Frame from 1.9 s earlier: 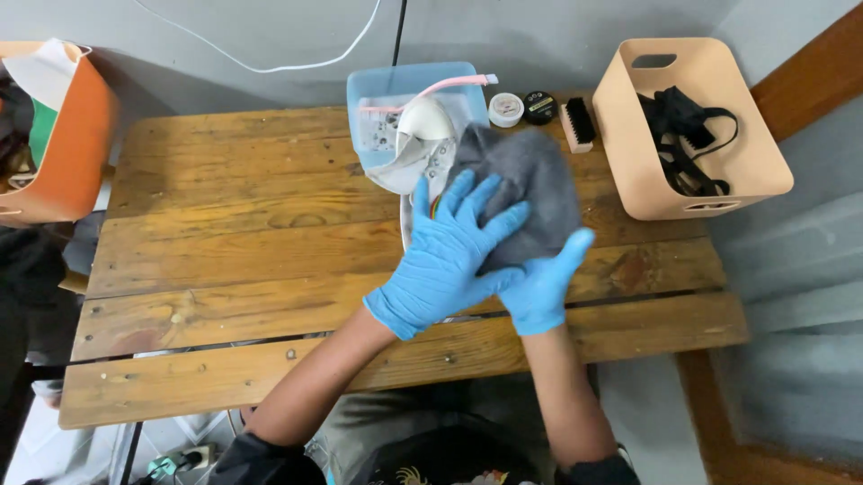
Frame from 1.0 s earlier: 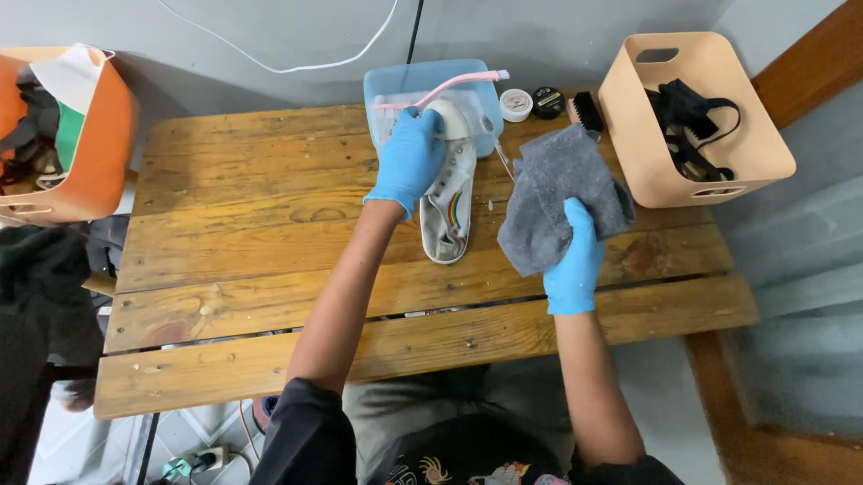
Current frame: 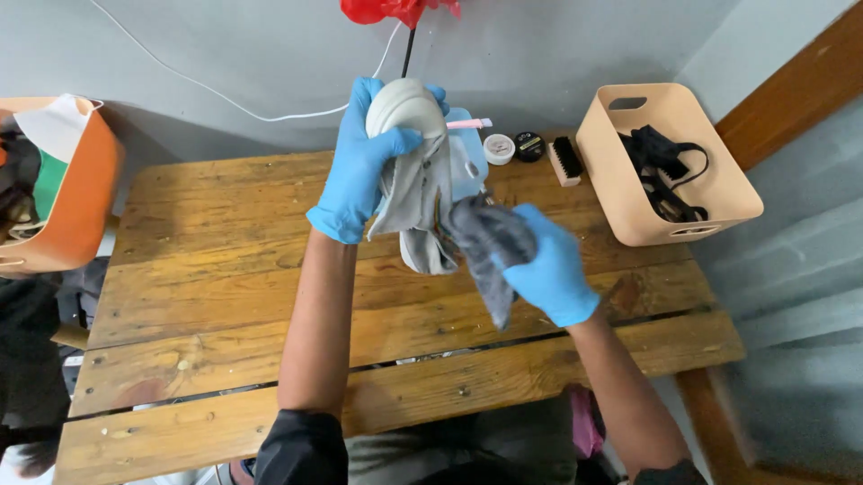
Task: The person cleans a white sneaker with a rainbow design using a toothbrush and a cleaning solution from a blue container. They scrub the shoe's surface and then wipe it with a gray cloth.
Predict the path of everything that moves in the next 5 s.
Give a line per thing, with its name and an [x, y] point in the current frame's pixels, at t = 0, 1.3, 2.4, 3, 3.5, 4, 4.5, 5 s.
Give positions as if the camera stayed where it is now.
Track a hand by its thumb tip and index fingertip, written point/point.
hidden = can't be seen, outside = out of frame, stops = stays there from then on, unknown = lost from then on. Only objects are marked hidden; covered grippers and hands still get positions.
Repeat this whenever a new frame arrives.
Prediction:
white sneaker with rainbow design: [418, 175] [444, 132] [442, 143] [433, 140] [436, 137] [424, 84] [418, 111] [407, 104]
gray cloth: [491, 251] [508, 117] [533, 126] [537, 120] [541, 98] [425, 216] [483, 263] [475, 219]
left hand: [416, 139]/[385, 114] [428, 56]/[460, 34] [371, 57]/[403, 23] [364, 49]/[399, 32] [393, 62]/[395, 32] [406, 62]/[403, 33] [368, 53]/[372, 23] [375, 60]/[376, 25]
right hand: [487, 244]/[498, 228] [480, 163]/[477, 121] [523, 152]/[559, 132] [521, 142]/[530, 123] [514, 125]/[552, 77] [474, 294]/[473, 248] [471, 229]/[441, 204] [492, 171]/[482, 115]

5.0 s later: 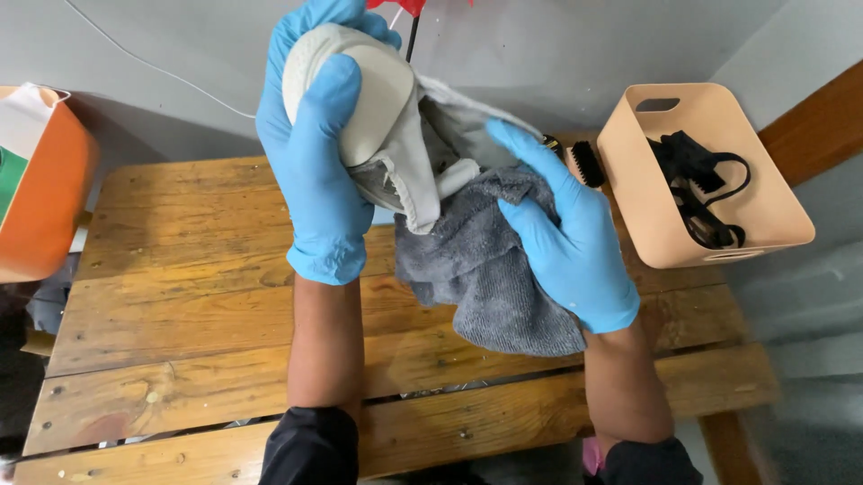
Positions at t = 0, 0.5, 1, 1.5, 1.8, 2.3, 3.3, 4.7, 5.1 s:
white sneaker with rainbow design: [398, 128] [459, 161] [424, 183] [452, 178] [466, 182] [422, 161] [492, 213] [287, 294] [326, 277]
gray cloth: [485, 263] [508, 230] [526, 257] [741, 160] [521, 169] [685, 162] [560, 286] [278, 285] [278, 285]
clear toothbrush: hidden hidden hidden hidden hidden hidden hidden [502, 213] [494, 175]
left hand: [351, 68]/[354, 16] [505, 161]/[520, 114] [386, 129]/[410, 64] [400, 92]/[422, 43] [457, 113]/[474, 55] [318, 112]/[356, 27] [449, 102]/[451, 97] [240, 286]/[249, 304] [283, 256]/[284, 269]
right hand: [509, 202]/[498, 133] [513, 183]/[543, 143] [547, 187]/[561, 205] outside [515, 204]/[578, 103] [684, 159]/[751, 158] [538, 180]/[588, 228] [481, 204]/[509, 188] [500, 188]/[509, 207]

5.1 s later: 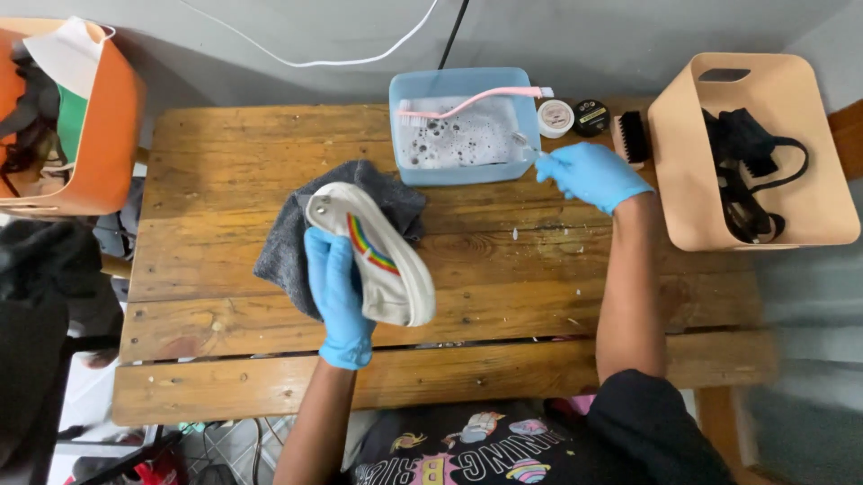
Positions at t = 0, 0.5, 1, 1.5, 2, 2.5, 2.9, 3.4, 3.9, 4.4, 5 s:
white sneaker with rainbow design: [375, 253] [424, 219] [429, 211] [431, 193] [429, 206] [426, 205] [428, 206] [420, 195] stops
clear toothbrush: [535, 152] [461, 152] [462, 152] [471, 131] [466, 134] [471, 126] [498, 108] [521, 129] [514, 191] [514, 197] [511, 209]
left hand: [338, 233]/[338, 244] [434, 237]/[413, 217] [451, 201]/[432, 192] [461, 188]/[401, 150] [501, 235]/[482, 232] [507, 223]/[486, 236] [502, 210]/[470, 237] [460, 194]/[464, 201] [476, 184]/[472, 181] [477, 188]/[481, 199] [458, 181]/[466, 190]
right hand: [539, 168]/[546, 184] [480, 144]/[472, 154] [478, 134]/[488, 148] [479, 135]/[484, 141] [484, 136]/[491, 145] [496, 123]/[504, 134] [520, 119]/[519, 126] [533, 140]/[532, 141] [526, 203]/[528, 195] [529, 208]/[528, 201] [523, 219]/[521, 216]

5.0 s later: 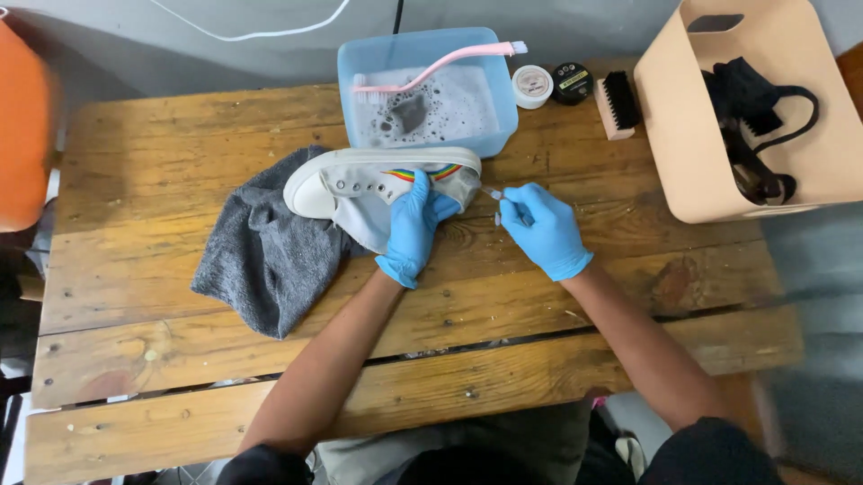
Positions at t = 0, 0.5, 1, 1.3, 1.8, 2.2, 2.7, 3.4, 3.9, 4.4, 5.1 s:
clear toothbrush: [492, 193] [491, 190] [475, 201] [493, 182] [480, 194] [484, 168] [483, 166] [460, 90] [457, 196] [450, 194] [435, 196]
left hand: [427, 164]/[439, 175] [426, 159]/[440, 173] [425, 160]/[441, 169] [421, 165]/[440, 171] [418, 172]/[438, 180] [426, 178]/[439, 178] [408, 160]/[430, 161] [422, 193]/[422, 171] [432, 187]/[425, 170] stops
right hand: [507, 204]/[504, 200] [501, 205]/[503, 203] [493, 204]/[492, 201] [505, 198]/[504, 196] [493, 201]/[491, 200] [494, 190]/[493, 187] [497, 175]/[495, 165] [481, 92]/[489, 106] [483, 208]/[478, 199] [470, 201]/[469, 202] [458, 201]/[457, 205]

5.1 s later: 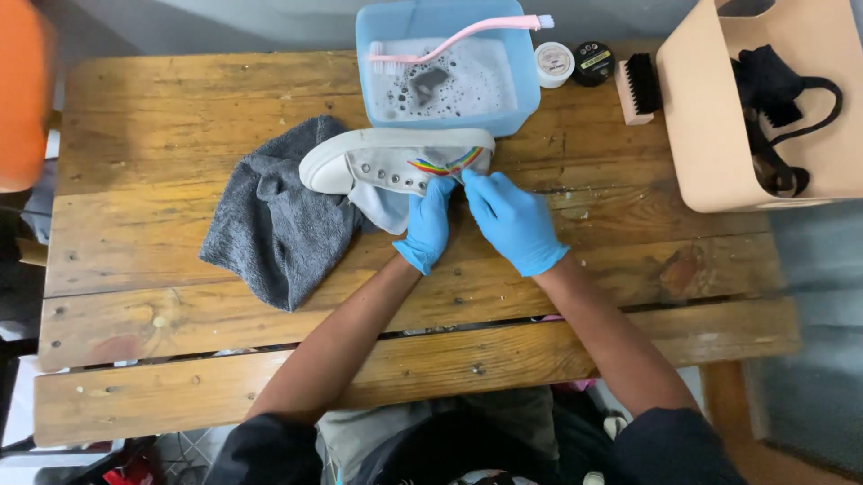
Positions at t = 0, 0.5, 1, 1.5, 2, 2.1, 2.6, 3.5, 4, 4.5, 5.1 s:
clear toothbrush: [456, 172] [474, 177] [482, 174] [459, 167] [481, 160] [457, 162] [487, 156] [497, 166] [491, 185] [483, 99] [501, 93]
right hand: [478, 178]/[478, 183] [497, 180]/[499, 187] [497, 177]/[500, 185] [480, 169]/[484, 179] [500, 161]/[495, 167] [481, 160]/[480, 165] [505, 157]/[506, 165] [514, 172]/[512, 176] [513, 174]/[507, 178] [509, 105]/[511, 111] [523, 96]/[527, 106]

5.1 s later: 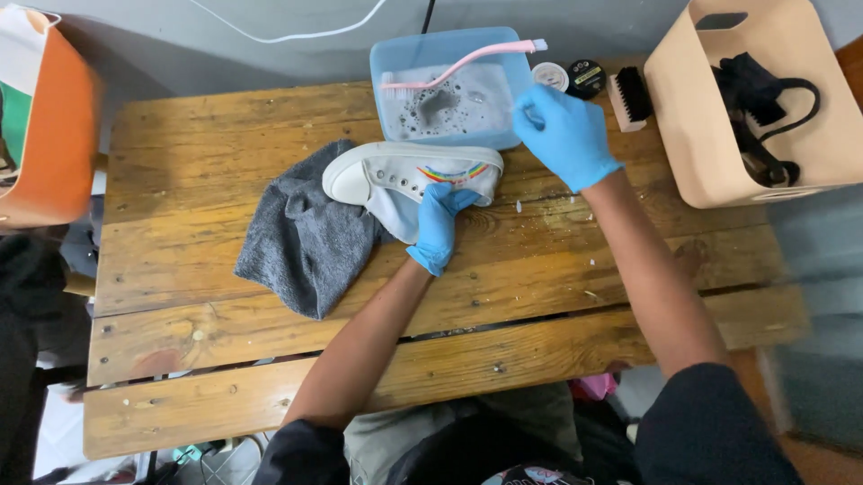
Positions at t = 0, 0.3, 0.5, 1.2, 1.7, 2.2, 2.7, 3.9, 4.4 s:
clear toothbrush: [507, 108] [511, 179] [508, 180] [502, 187] [492, 179] [488, 185] [500, 183] [501, 179] [501, 173]
left hand: [450, 179]/[462, 170] [450, 184]/[460, 173] [440, 178]/[459, 173] [435, 179]/[456, 175] [441, 179]/[460, 180] [476, 199]/[479, 173] [447, 182]/[457, 186] [436, 181]/[454, 177] [448, 173]/[465, 172]
right hand: [527, 110]/[531, 118] [535, 175]/[532, 181] [532, 176]/[528, 180] [526, 181]/[520, 187] [518, 178]/[514, 182] [517, 181]/[512, 186] [530, 176]/[527, 183] [526, 180]/[523, 182] [519, 178]/[517, 182]

